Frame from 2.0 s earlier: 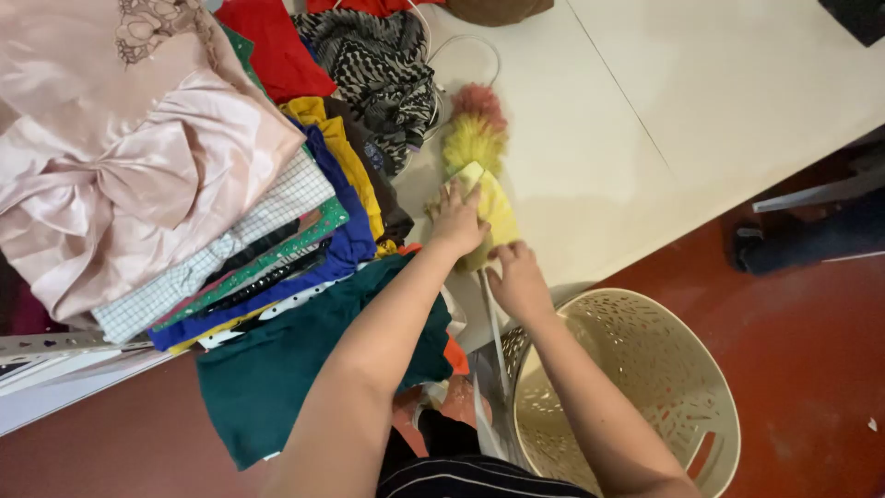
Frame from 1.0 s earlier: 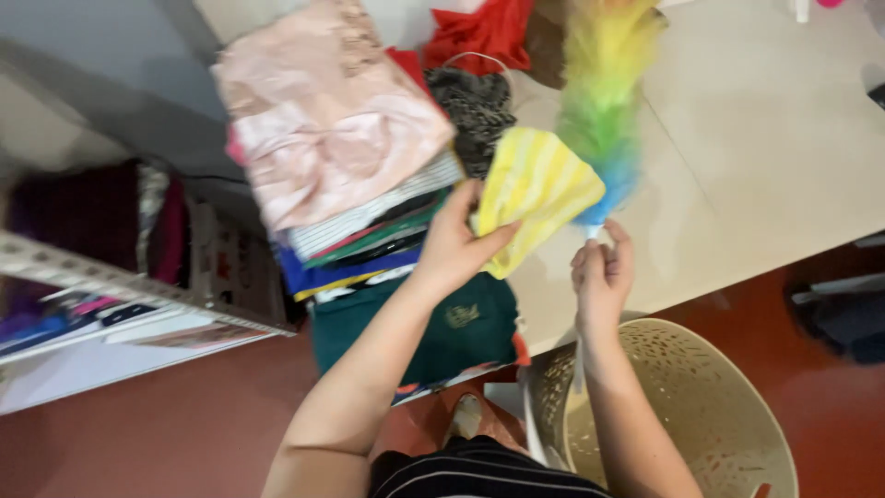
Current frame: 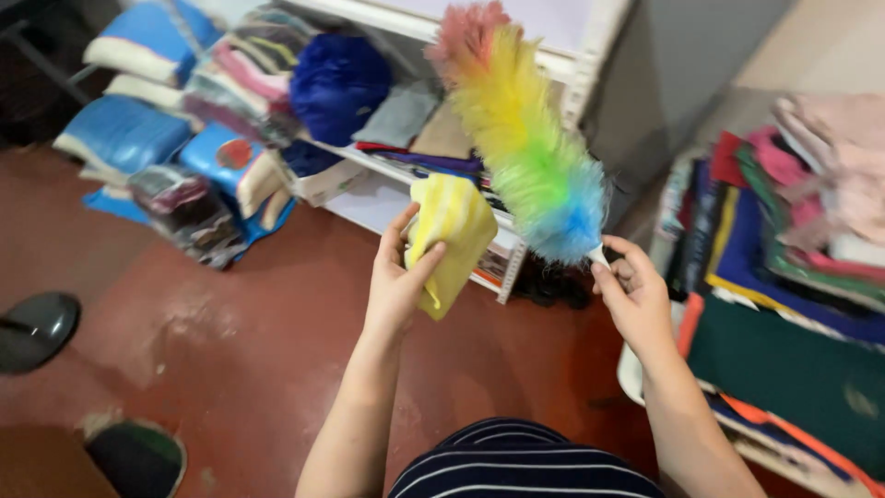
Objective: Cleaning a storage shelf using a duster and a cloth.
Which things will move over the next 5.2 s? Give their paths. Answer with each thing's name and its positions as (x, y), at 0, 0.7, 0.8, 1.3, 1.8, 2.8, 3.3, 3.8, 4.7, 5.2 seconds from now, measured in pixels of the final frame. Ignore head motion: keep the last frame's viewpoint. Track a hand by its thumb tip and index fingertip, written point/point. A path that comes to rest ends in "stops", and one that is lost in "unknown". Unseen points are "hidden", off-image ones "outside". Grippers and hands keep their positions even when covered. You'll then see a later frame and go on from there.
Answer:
yellow striped cloth: (451, 238) (288, 150) (279, 122) (209, 2) outside outside outside outside outside outside
rainbow feather duster: (539, 183) (388, 92) (370, 60) outside outside outside outside outside outside outside
left hand: (441, 248)/(411, 206) (280, 153)/(269, 140) (267, 121)/(260, 111) outside outside outside outside outside outside outside
right hand: (600, 268)/(602, 241) (437, 139)/(436, 115) (416, 106)/(416, 84) (352, 12)/outside outside outside outside outside outside outside

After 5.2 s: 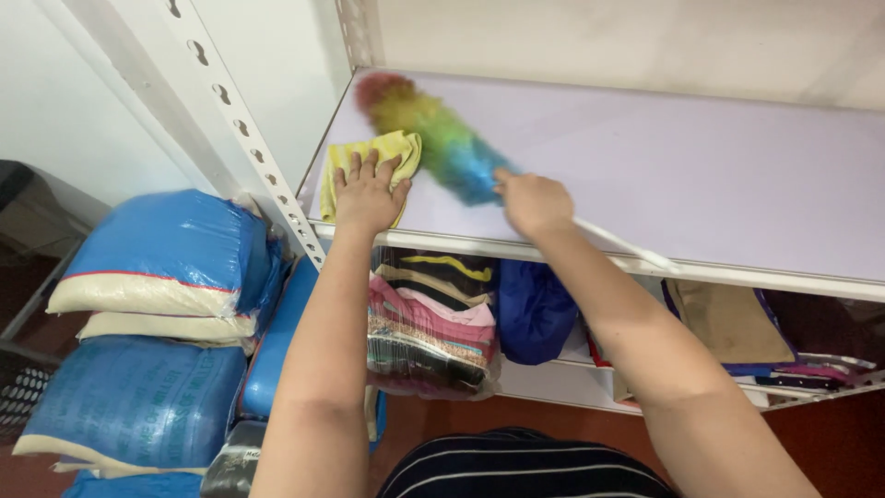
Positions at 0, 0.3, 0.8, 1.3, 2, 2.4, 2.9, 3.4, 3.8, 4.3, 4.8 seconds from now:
yellow striped cloth: (369, 169) (382, 169) (407, 160) (403, 141) (401, 156) (503, 161) (555, 173) (472, 160) (414, 162) (348, 153) (347, 141)
rainbow feather duster: (445, 147) (540, 133) (542, 144) (606, 131) (514, 169) (721, 145) (641, 178) (696, 149) (555, 134) (447, 136) (414, 126)
left hand: (408, 180)/(397, 160) (420, 179)/(408, 159) (442, 175)/(437, 156) (439, 151)/(431, 135) (447, 163)/(430, 148) (542, 175)/(532, 156) (599, 195)/(593, 162) (514, 174)/(501, 148) (456, 174)/(441, 153) (390, 150)/(372, 138) (387, 142)/(376, 128)
right hand: (504, 187)/(499, 184) (567, 183)/(563, 182) (600, 193)/(592, 189) (648, 186)/(645, 186) (572, 216)/(567, 207) (769, 209)/(771, 207) (690, 233)/(699, 225) (733, 209)/(743, 207) (636, 166)/(626, 163) (525, 160)/(519, 164) (480, 148)/(479, 149)

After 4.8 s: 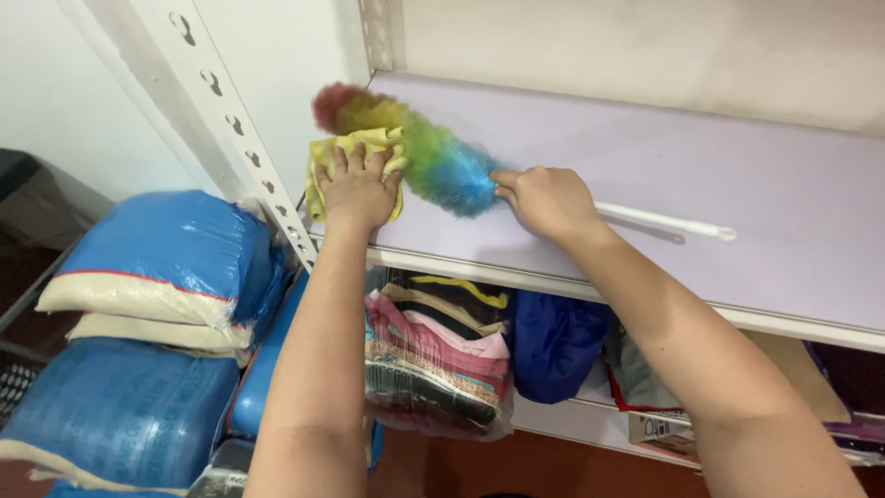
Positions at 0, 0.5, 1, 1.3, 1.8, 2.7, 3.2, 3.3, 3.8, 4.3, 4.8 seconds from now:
yellow striped cloth: (355, 166) (365, 157) (370, 155) (374, 153) (462, 193) (492, 185) (479, 172) (482, 173) (490, 183) (626, 204) (711, 226)
rainbow feather duster: (429, 158) (468, 162) (452, 173) (561, 158) (553, 175) (745, 181) (761, 218) (782, 211) (713, 231) (840, 198) (876, 193)
left hand: (397, 170)/(387, 154) (405, 163)/(396, 147) (411, 162)/(402, 144) (411, 162)/(403, 144) (503, 212)/(498, 188) (534, 197)/(520, 174) (522, 176)/(499, 156) (525, 178)/(501, 156) (537, 188)/(504, 168) (676, 227)/(651, 192) (749, 259)/(747, 235)
right hand: (498, 186)/(496, 186) (540, 206)/(538, 206) (513, 232)/(514, 224) (619, 222)/(615, 224) (623, 231)/(623, 231) (807, 247)/(806, 243) (865, 280)/(853, 268) outside/(883, 262) (811, 278)/(810, 282) outside outside

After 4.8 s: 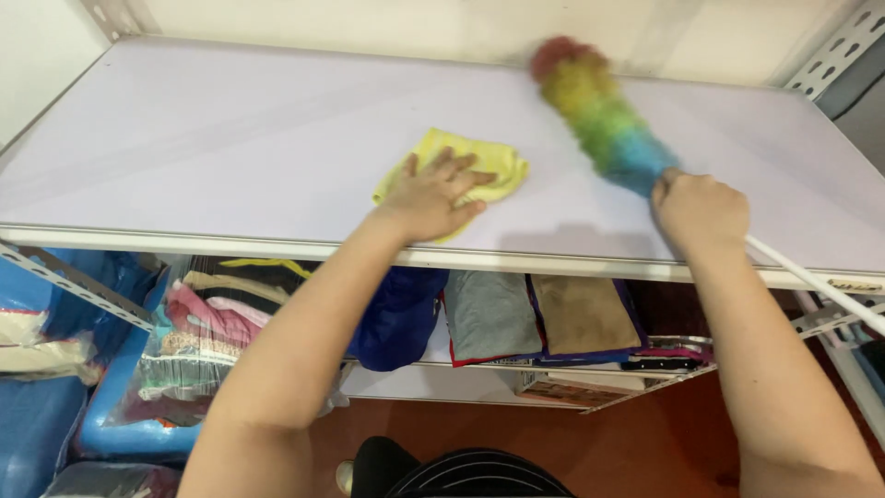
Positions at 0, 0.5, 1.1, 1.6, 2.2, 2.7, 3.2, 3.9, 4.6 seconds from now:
yellow striped cloth: (451, 176) (403, 144) (308, 154) (308, 158) (194, 167) (113, 168) (69, 162) stops
rainbow feather duster: (610, 129) (538, 170) (447, 168) (478, 123) (464, 117) (340, 139) (210, 157) (206, 87) (148, 110)
left hand: (482, 203)/(490, 181) (446, 164)/(446, 141) (351, 177)/(352, 150) (342, 184)/(349, 161) (227, 200)/(249, 175) (151, 199)/(173, 172) (117, 183)/(136, 160) (109, 186)/(130, 162) (107, 188)/(127, 163)
right hand: (663, 185)/(667, 190) (616, 221)/(620, 216) (531, 210)/(539, 208) (533, 173)/(540, 178) (526, 164)/(518, 153) (416, 168)/(405, 158) (293, 185)/(283, 175) (273, 115)/(271, 115) (228, 127)/(221, 125)

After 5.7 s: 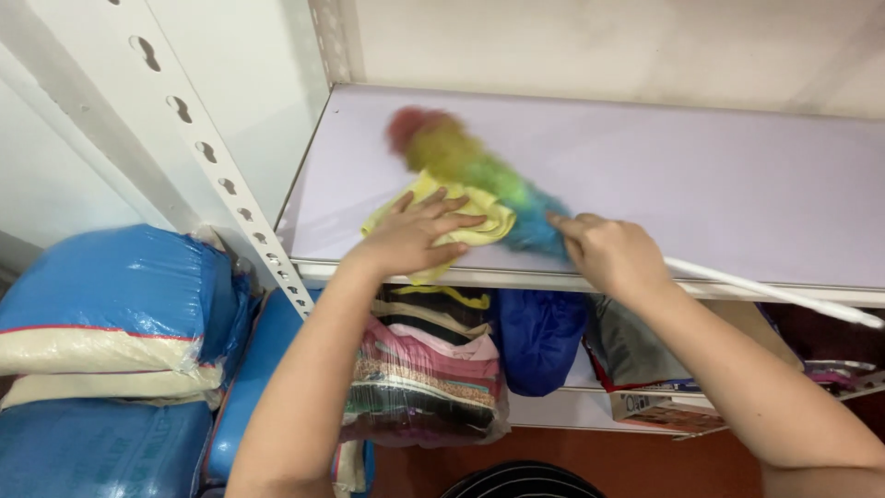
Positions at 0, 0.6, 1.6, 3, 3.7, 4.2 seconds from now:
yellow striped cloth: (441, 219) (363, 173) (369, 181) (453, 216) (428, 201) (373, 175)
rainbow feather duster: (498, 190) (544, 195) (552, 212) (539, 189) (537, 189) (614, 178)
left hand: (469, 246)/(481, 222) (404, 185)/(389, 162) (408, 195)/(402, 168) (481, 246)/(489, 221) (461, 227)/(470, 202) (410, 185)/(408, 162)
right hand: (573, 236)/(556, 226) (618, 251)/(596, 234) (646, 258)/(635, 218) (629, 245)/(629, 238) (614, 251)/(617, 236) (678, 244)/(684, 243)

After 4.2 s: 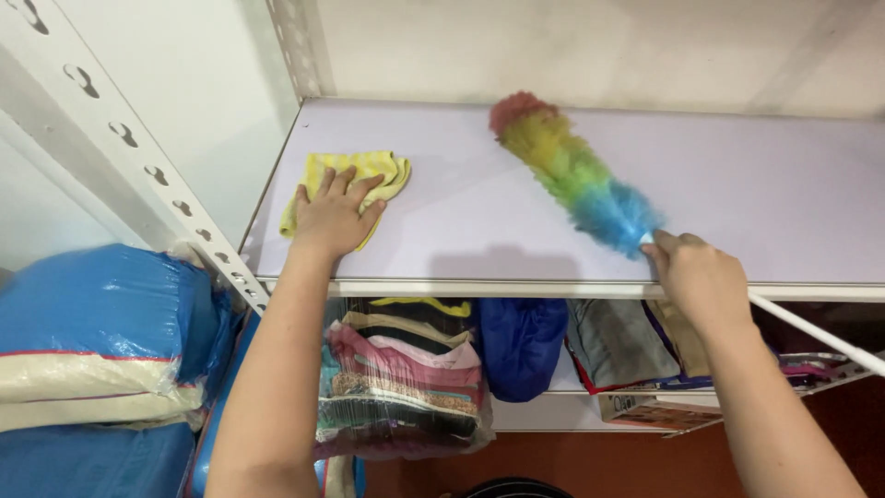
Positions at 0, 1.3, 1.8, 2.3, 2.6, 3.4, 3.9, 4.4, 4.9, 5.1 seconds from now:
yellow striped cloth: (346, 191) (480, 210) (547, 212) (637, 215) (643, 212) (571, 188) (625, 199) (613, 197) (664, 224) (663, 201)
rainbow feather duster: (584, 185) (723, 181) (762, 177) (750, 206) (860, 179) (840, 197) (838, 183) (754, 218) (851, 186) (759, 203)
left hand: (382, 200)/(381, 177) (518, 228)/(514, 203) (582, 232)/(577, 207) (673, 241)/(672, 216) (679, 231)/(673, 207) (612, 196)/(591, 173) (660, 222)/(649, 196) (655, 217)/(644, 194) (698, 252)/(693, 229) (702, 226)/(696, 202)
right hand: (648, 247)/(655, 246) (783, 242)/(782, 236) (840, 241)/(834, 232) (868, 269)/(858, 253) outside outside outside outside/(873, 263) outside (878, 267)/(862, 247)

